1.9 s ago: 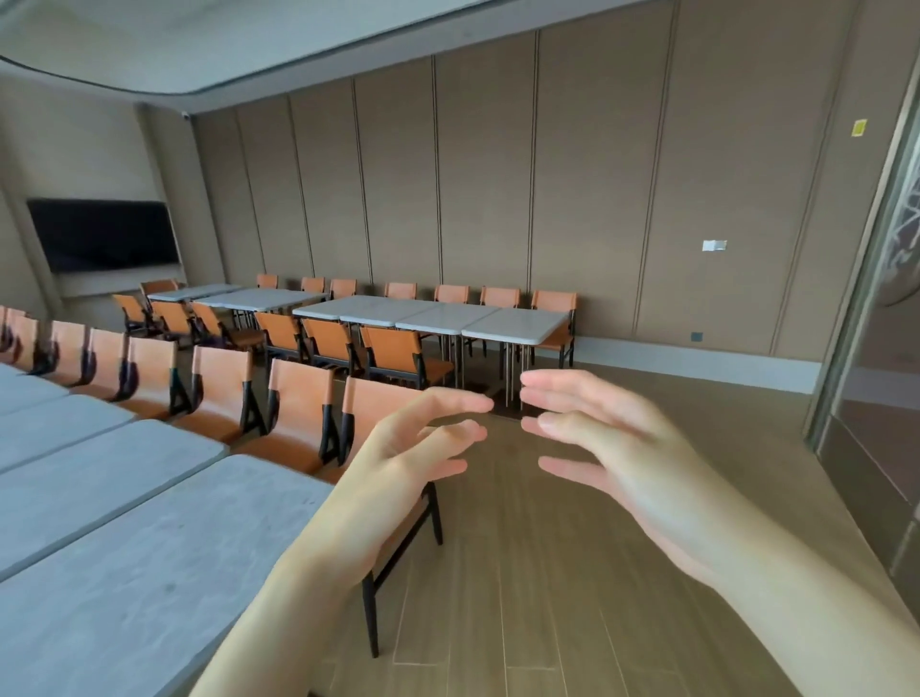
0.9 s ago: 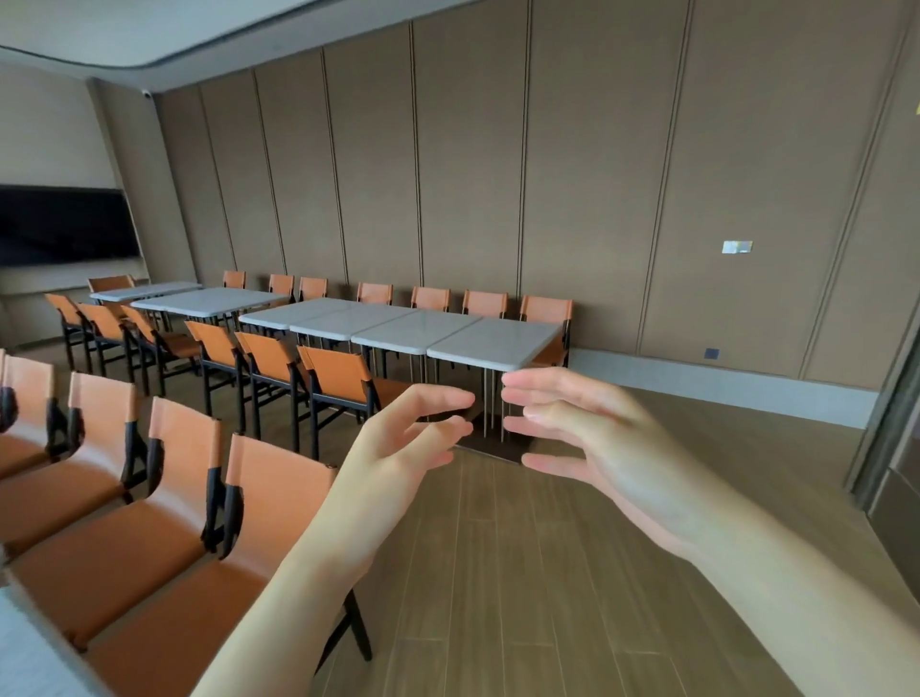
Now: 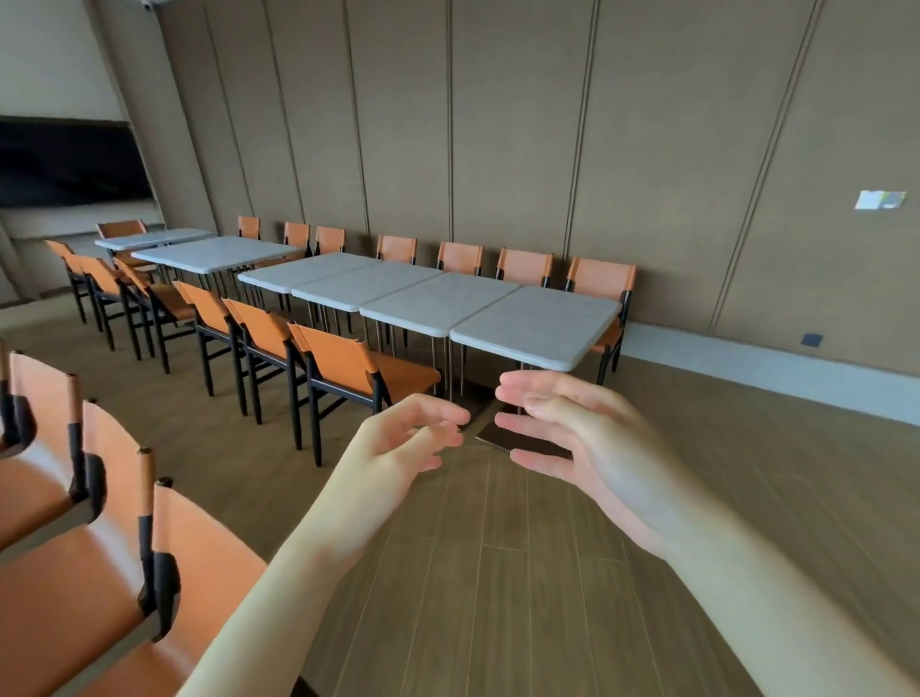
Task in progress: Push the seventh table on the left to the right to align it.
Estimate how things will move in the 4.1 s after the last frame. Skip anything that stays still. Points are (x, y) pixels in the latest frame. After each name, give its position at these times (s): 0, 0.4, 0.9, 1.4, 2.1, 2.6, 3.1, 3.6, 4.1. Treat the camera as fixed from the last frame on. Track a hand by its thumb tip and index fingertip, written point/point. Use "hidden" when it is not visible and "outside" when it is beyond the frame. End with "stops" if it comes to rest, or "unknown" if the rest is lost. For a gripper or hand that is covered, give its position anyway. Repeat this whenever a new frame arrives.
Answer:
left hand: (452, 422)/(472, 419) (498, 370)/(514, 373) (543, 285)/(550, 290) (494, 281)/(502, 281) (471, 287)/(472, 291) (461, 319)/(456, 330) (457, 317)/(453, 338) (453, 321)/(454, 341) (453, 327)/(455, 342)
right hand: (527, 398)/(500, 377) (554, 342)/(537, 333) (578, 274)/(570, 272) (518, 270)/(510, 269) (486, 262)/(481, 261) (491, 297)/(488, 295) (485, 326)/(494, 317) stops

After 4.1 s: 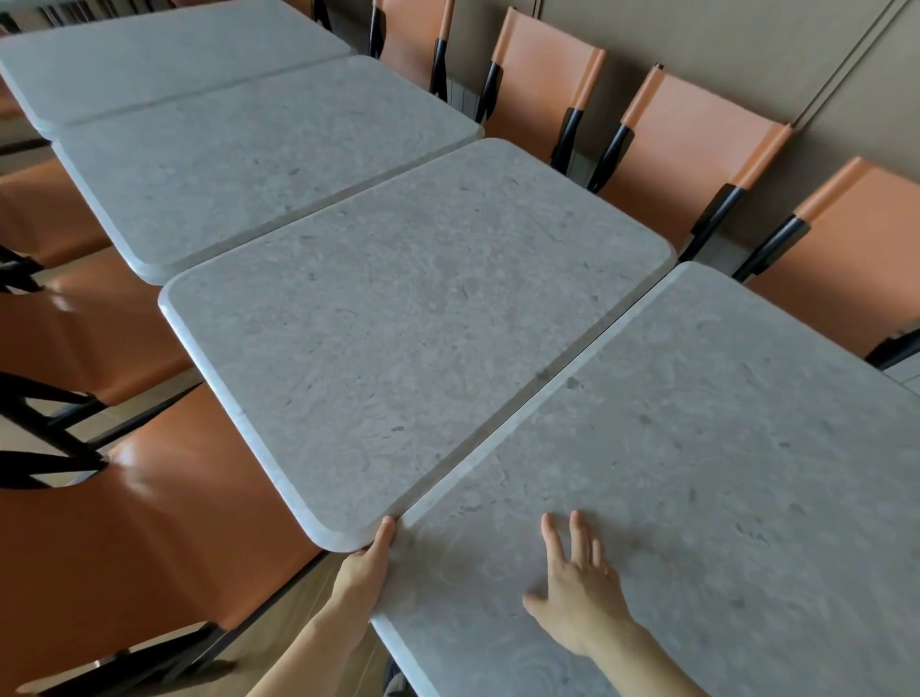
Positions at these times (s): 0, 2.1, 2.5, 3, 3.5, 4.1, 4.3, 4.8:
grey stone-top table: (683, 525) (737, 477) (731, 561) (731, 561) (723, 511) (706, 524) (708, 514) (721, 521)
left hand: (396, 518)/(396, 555) (563, 402)/(570, 376) (765, 641)/(744, 578) outside outside/(905, 456) outside/(911, 453) outside/(914, 449) outside/(917, 447)
right hand: (522, 584)/(546, 508) (569, 325)/(583, 296) outside outside outside outside outside outside

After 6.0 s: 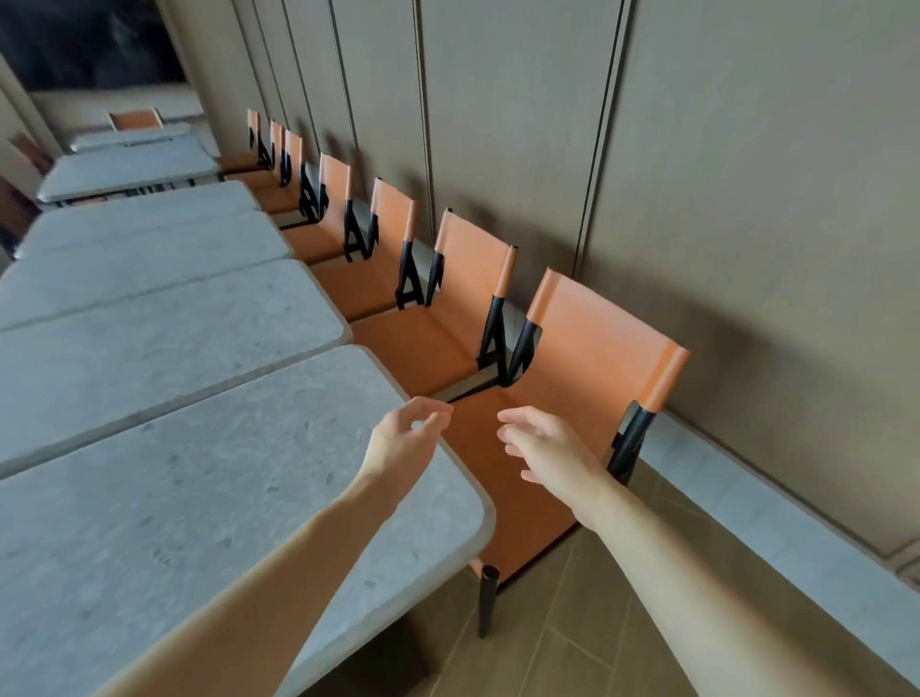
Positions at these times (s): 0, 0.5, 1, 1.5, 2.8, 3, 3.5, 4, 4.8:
grey stone-top table: (151, 352) (151, 352) (151, 352) (151, 352) (151, 352) (151, 352) (151, 352) (151, 352) (172, 370)
left hand: (441, 409)/(456, 407) (307, 209)/(336, 196) unknown
right hand: (500, 429)/(491, 414) (305, 186)/(282, 174) outside unknown

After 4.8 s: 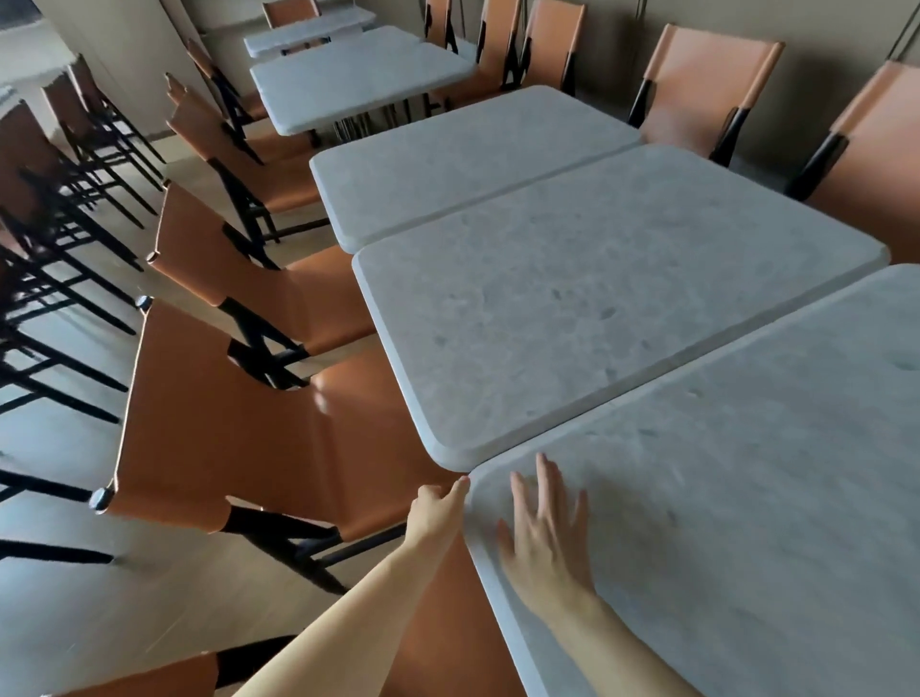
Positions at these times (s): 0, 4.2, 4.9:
grey stone-top table: (762, 517) (821, 597) (839, 596)
left hand: (465, 475)/(454, 505) (585, 679)/(595, 610) outside
right hand: (493, 532)/(513, 501) outside outside

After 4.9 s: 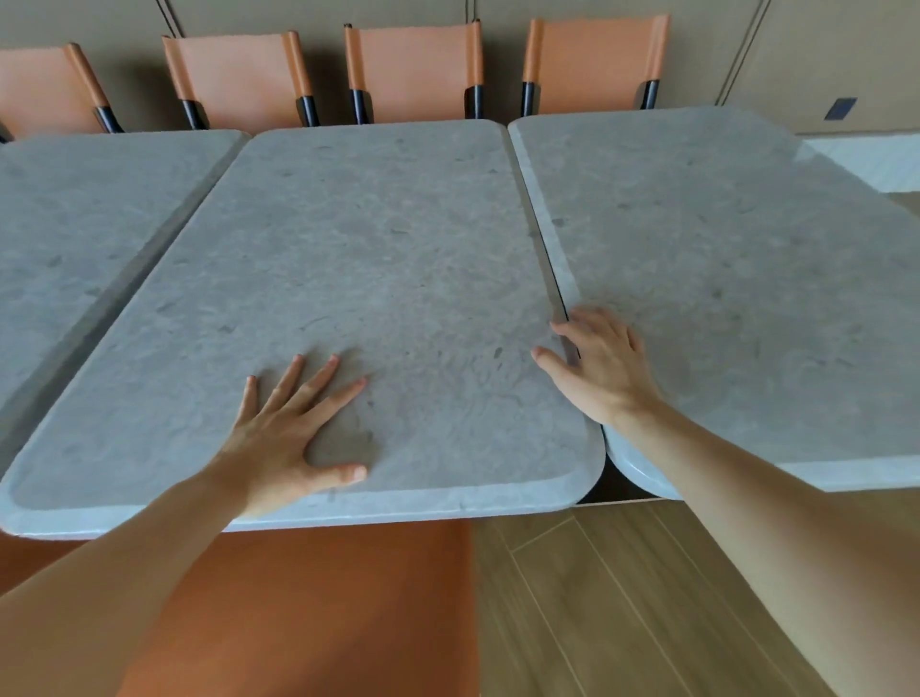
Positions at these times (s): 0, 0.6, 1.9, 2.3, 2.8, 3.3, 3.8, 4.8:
grey stone-top table: (79, 244) (79, 244) (79, 244) (79, 244) (106, 287) (81, 288) (86, 281) (86, 273)
left hand: (361, 475)/(361, 375) (351, 481)/(365, 375) outside outside outside outside outside outside
right hand: (536, 349)/(554, 327) (439, 422)/(486, 384) (278, 396)/(340, 388) outside outside outside outside outside

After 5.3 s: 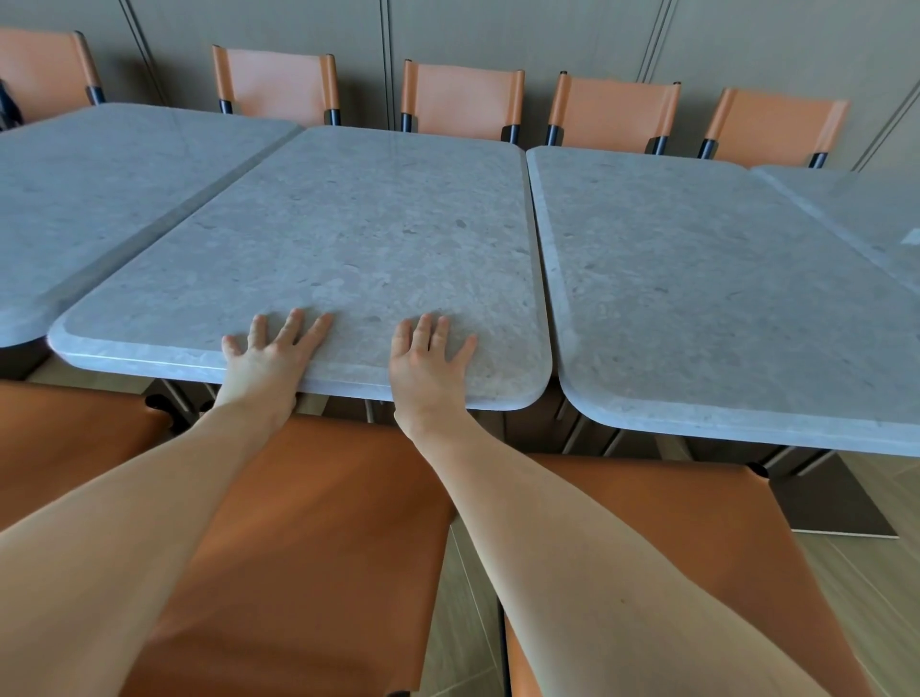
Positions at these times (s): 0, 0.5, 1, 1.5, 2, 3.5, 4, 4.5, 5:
grey stone-top table: (359, 244) (362, 250) (374, 253) (384, 253) stops
grey stone-top table: (101, 194) (101, 194) (101, 194) (101, 194) (101, 194) outside outside outside outside
left hand: (271, 381)/(318, 310) (275, 386)/(322, 317) (280, 392)/(323, 310) (178, 403)/(198, 318) outside outside outside outside outside
right hand: (411, 399)/(413, 319) (417, 406)/(421, 327) (423, 415)/(423, 322) (204, 377)/(233, 291) outside outside outside outside outside

